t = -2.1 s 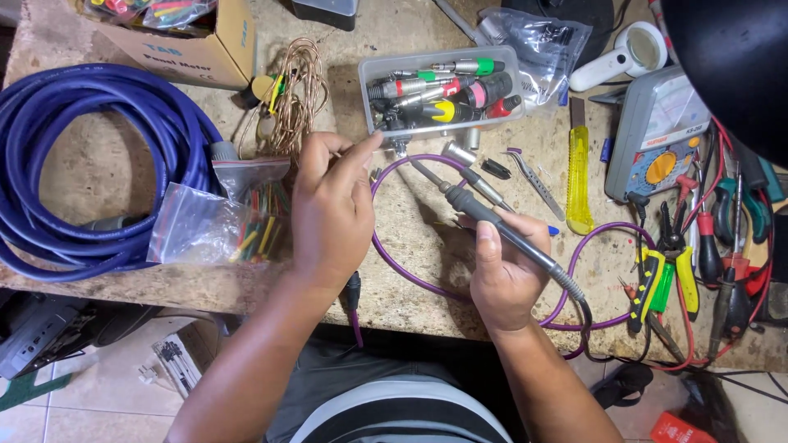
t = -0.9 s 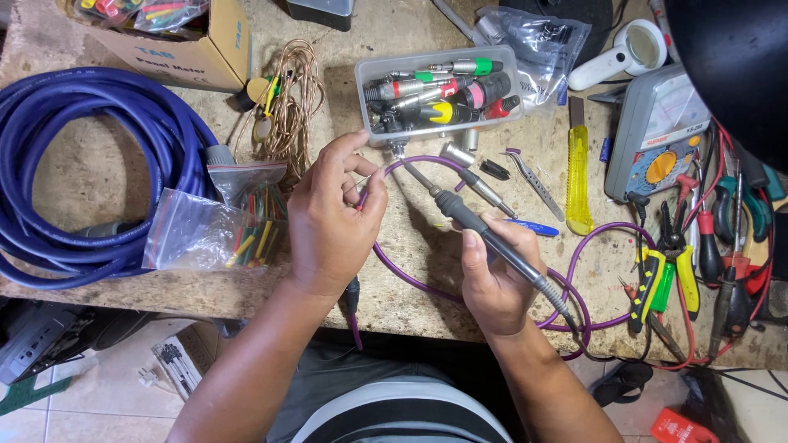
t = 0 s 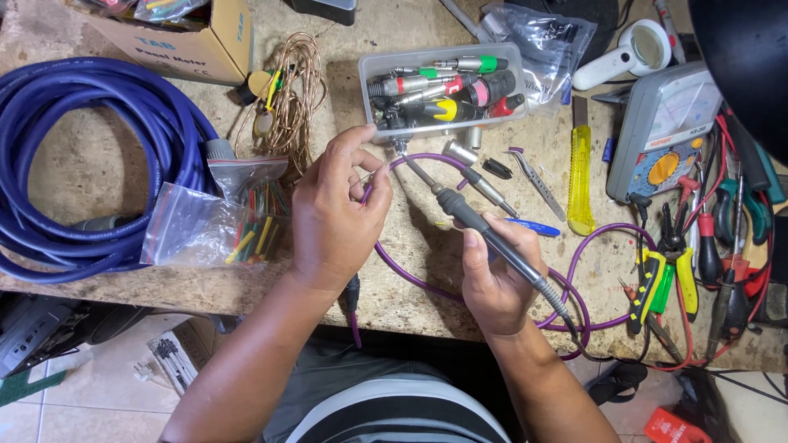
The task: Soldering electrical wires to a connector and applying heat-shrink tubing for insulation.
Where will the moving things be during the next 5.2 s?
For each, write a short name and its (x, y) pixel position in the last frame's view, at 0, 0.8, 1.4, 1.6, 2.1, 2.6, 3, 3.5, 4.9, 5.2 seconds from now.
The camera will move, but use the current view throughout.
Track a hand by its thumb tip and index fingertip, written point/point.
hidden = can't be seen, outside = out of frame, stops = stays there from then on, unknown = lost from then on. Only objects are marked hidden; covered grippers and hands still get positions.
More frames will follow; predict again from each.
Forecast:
left hand: (379, 169)/(375, 132) (381, 170)/(380, 130) (382, 169)/(381, 129) (382, 167)/(379, 129) (385, 171)/(389, 137) (390, 169)/(394, 134) (390, 171)/(397, 138) (393, 168)/(400, 136) (385, 164)/(389, 132) (359, 159)/(363, 134)

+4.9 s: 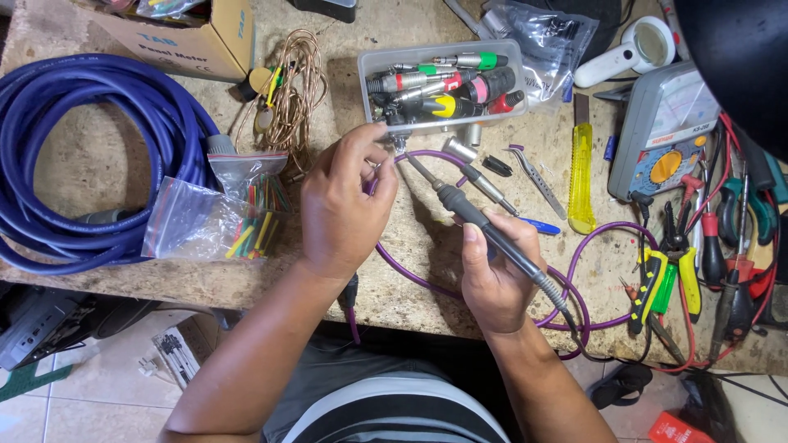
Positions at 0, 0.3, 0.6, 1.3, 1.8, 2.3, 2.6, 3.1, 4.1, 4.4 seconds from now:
grey and black soldering iron: (488, 229) (487, 227) (504, 228) (523, 234) (503, 227) (534, 179) (522, 187) (531, 187) (511, 191) (512, 193)
left hand: (381, 159)/(385, 127) (355, 154)/(358, 128) (368, 187)/(356, 171) (402, 193)/(402, 163) (408, 183)/(407, 173) (404, 176)/(402, 166) (402, 173)/(401, 165) (406, 184)/(386, 155) (390, 162)/(384, 139) (389, 161)/(381, 139)
right hand: (475, 229)/(490, 214) (479, 229)/(492, 216) (497, 236)/(512, 223) (511, 238)/(525, 223) (497, 232)/(513, 219) (518, 179)/(534, 167) (502, 187)/(517, 175) (518, 189)/(531, 177) (495, 193)/(510, 180) (496, 197)/(512, 183)

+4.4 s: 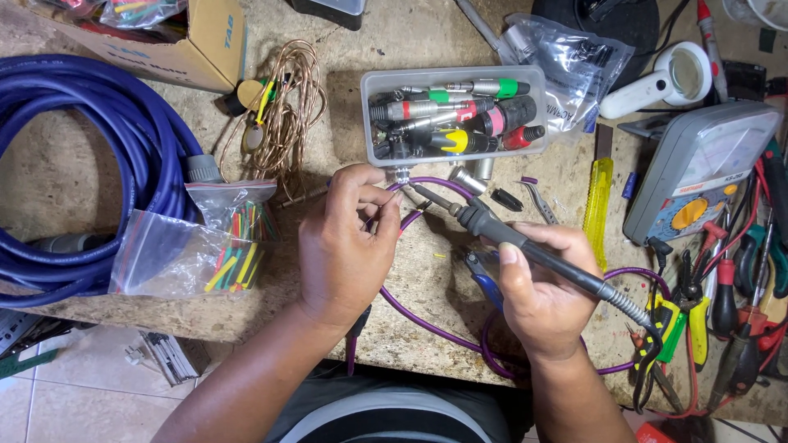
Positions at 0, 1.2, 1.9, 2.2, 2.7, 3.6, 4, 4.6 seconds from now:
grey and black soldering iron: (524, 245) (511, 261) (549, 259) (551, 259) (545, 257) (518, 255) stops
left hand: (392, 199)/(383, 180) (398, 196)/(380, 210) (415, 233)/(388, 216) (410, 234)/(404, 214) (399, 221)/(404, 191) (402, 216)/(402, 196) stops
right hand: (506, 248)/(525, 233) (493, 263)/(515, 247) (537, 264)/(558, 250) (539, 259)/(558, 248) (532, 259)/(553, 250) (500, 256)/(522, 240) stops

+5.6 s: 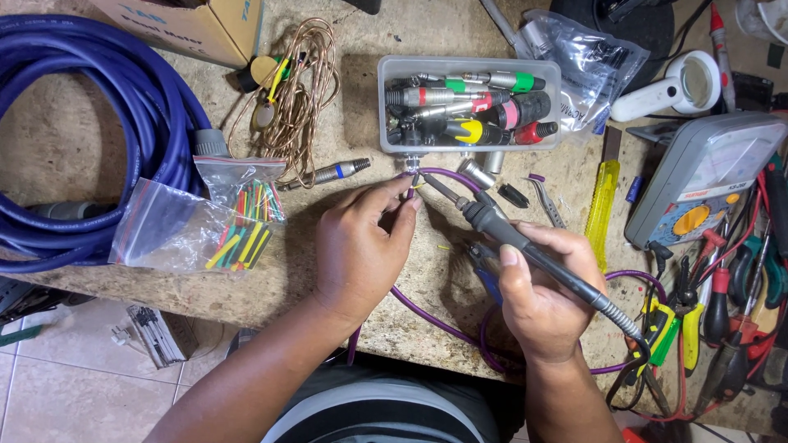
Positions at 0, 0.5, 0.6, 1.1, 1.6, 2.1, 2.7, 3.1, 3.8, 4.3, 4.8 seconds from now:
grey and black soldering iron: (524, 247) (525, 248) (526, 248) (537, 247) (524, 248) (521, 250) (546, 253) (548, 252) (683, 362) outside outside
right hand: (511, 248)/(531, 232) (510, 248)/(530, 232) (513, 248)/(533, 234) (522, 250)/(542, 236) (508, 249)/(528, 235) (503, 251)/(524, 236) (530, 254)/(553, 245) (535, 254)/(555, 245) (680, 380)/(703, 351) outside outside

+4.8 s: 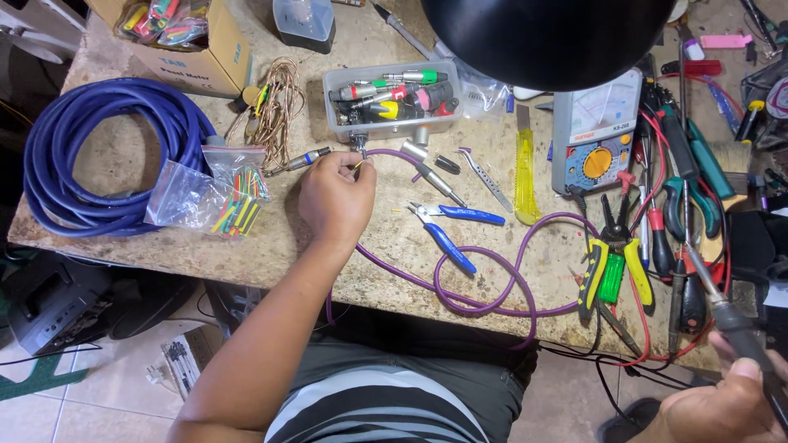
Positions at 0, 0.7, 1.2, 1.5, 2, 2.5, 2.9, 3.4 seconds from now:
grey and black soldering iron: (736, 330) (734, 338) (776, 351) outside outside outside outside (777, 312)
left hand: (364, 167)/(362, 163) (365, 159)/(357, 164) (335, 165)/(332, 158) (332, 176)/(328, 166) (351, 180)/(347, 176) (333, 183)/(323, 154) (339, 190)/(333, 159) (341, 211)/(322, 171)
right hand: (746, 366)/(735, 345) (741, 376)/(738, 356) (787, 396)/(775, 367) outside outside outside outside outside

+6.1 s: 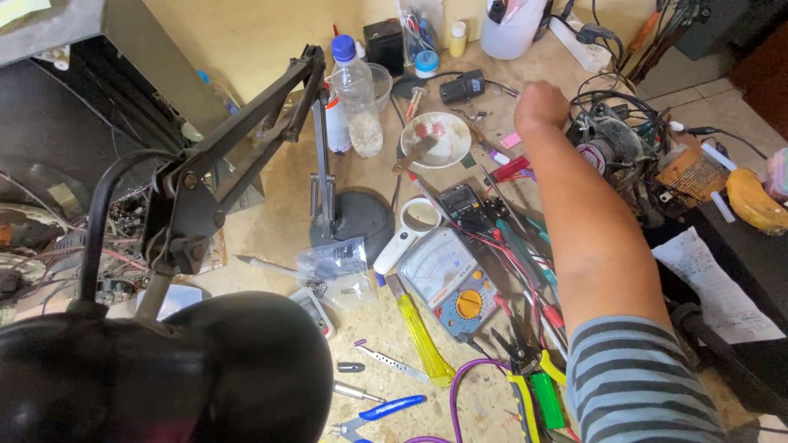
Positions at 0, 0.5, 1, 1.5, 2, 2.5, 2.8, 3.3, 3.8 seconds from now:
blue-handled flush cutters: (367, 426) (367, 426) (367, 426) (367, 426) (367, 426) (367, 426) (367, 426) (367, 426) (384, 436)
right hand: (534, 90)/(532, 99) outside/(554, 1) (536, 223)/(522, 223) outside outside (585, 431)/(585, 418) (605, 424)/(615, 411) outside outside

